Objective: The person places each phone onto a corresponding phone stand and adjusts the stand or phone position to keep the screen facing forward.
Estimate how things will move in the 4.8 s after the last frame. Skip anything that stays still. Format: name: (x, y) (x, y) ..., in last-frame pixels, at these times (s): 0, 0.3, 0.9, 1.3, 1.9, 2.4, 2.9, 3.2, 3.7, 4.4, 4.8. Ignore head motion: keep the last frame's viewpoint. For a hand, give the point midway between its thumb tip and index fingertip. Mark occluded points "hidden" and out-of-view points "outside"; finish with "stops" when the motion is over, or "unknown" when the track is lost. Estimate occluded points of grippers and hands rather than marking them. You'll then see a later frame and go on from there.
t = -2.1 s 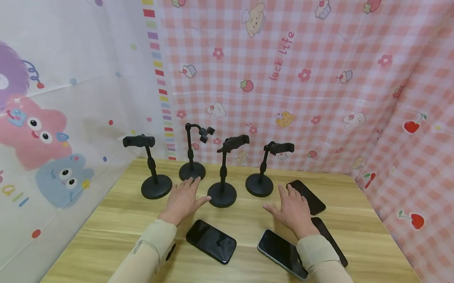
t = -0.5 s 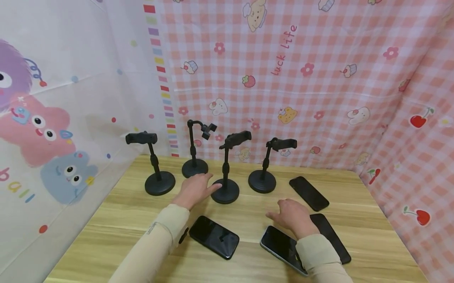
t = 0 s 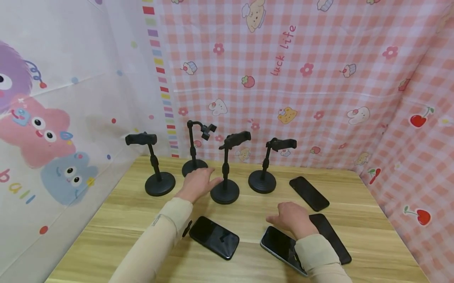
left hand: (218, 172) (221, 167) (227, 164) (227, 162) (232, 164) (232, 165) (232, 166) (232, 167) (230, 160) (225, 146) (226, 144)
right hand: (270, 211) (270, 212) (271, 216) (271, 216) (271, 216) (271, 216) (274, 218) (274, 220) (275, 221) (275, 225) (276, 234)

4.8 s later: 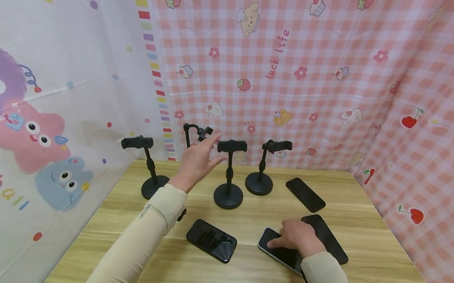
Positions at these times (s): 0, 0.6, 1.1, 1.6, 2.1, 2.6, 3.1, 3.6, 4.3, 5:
white-edged smartphone: (282, 252) (282, 252) (282, 252) (281, 249) (276, 240) (273, 235) (270, 222) (269, 211) (264, 196) (260, 179)
right hand: (273, 235) (278, 248) (283, 252) (283, 251) (278, 243) (276, 237) (273, 226) (271, 217) (265, 202) (261, 187)

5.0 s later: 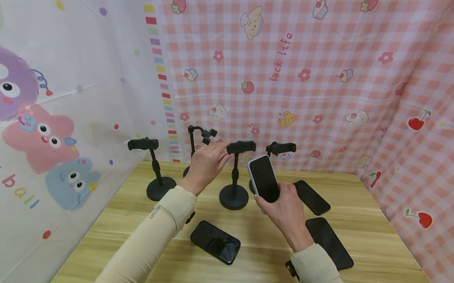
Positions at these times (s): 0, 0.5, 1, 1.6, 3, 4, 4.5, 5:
white-edged smartphone: (264, 180) (257, 171) (249, 165) (247, 157) (248, 148) stops
right hand: (264, 188) (255, 180) (248, 173) (244, 165) (242, 157) (244, 157) (244, 156) (246, 150)

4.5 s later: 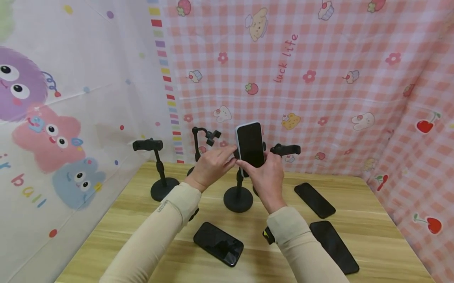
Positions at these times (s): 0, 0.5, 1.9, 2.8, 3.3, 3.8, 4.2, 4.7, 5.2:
white-edged smartphone: (251, 148) (251, 147) (240, 145) stops
left hand: (234, 153) (239, 150) (230, 145) (231, 142) (231, 142) stops
right hand: (247, 158) (250, 152) (246, 142) stops

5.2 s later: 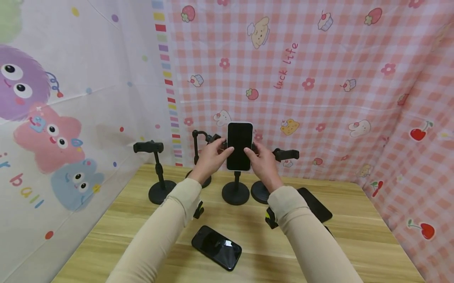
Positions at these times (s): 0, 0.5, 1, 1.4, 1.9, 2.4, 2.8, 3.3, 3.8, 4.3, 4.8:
black phone stand: (279, 156) (279, 156) (279, 156) (279, 156) (279, 156) (279, 156) (279, 156) (279, 156) (279, 156) (279, 156) (273, 174)
left hand: (229, 143) (228, 151) (226, 159) (228, 166) (226, 174) (222, 189) (221, 199) (219, 208) stops
right hand: (245, 145) (243, 157) (243, 163) (245, 171) (251, 180) (265, 188) (273, 195) (281, 195) (294, 164) (282, 153) (277, 154)

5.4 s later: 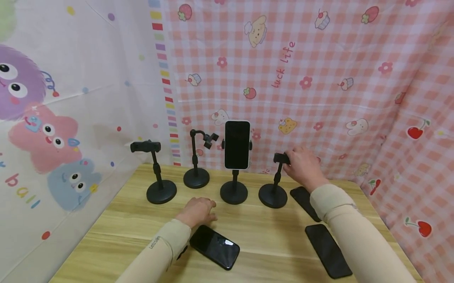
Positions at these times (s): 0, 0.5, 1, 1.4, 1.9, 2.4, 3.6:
right hand: (282, 159) (282, 162) (282, 163) (280, 162) (282, 161) (280, 159) (291, 157)

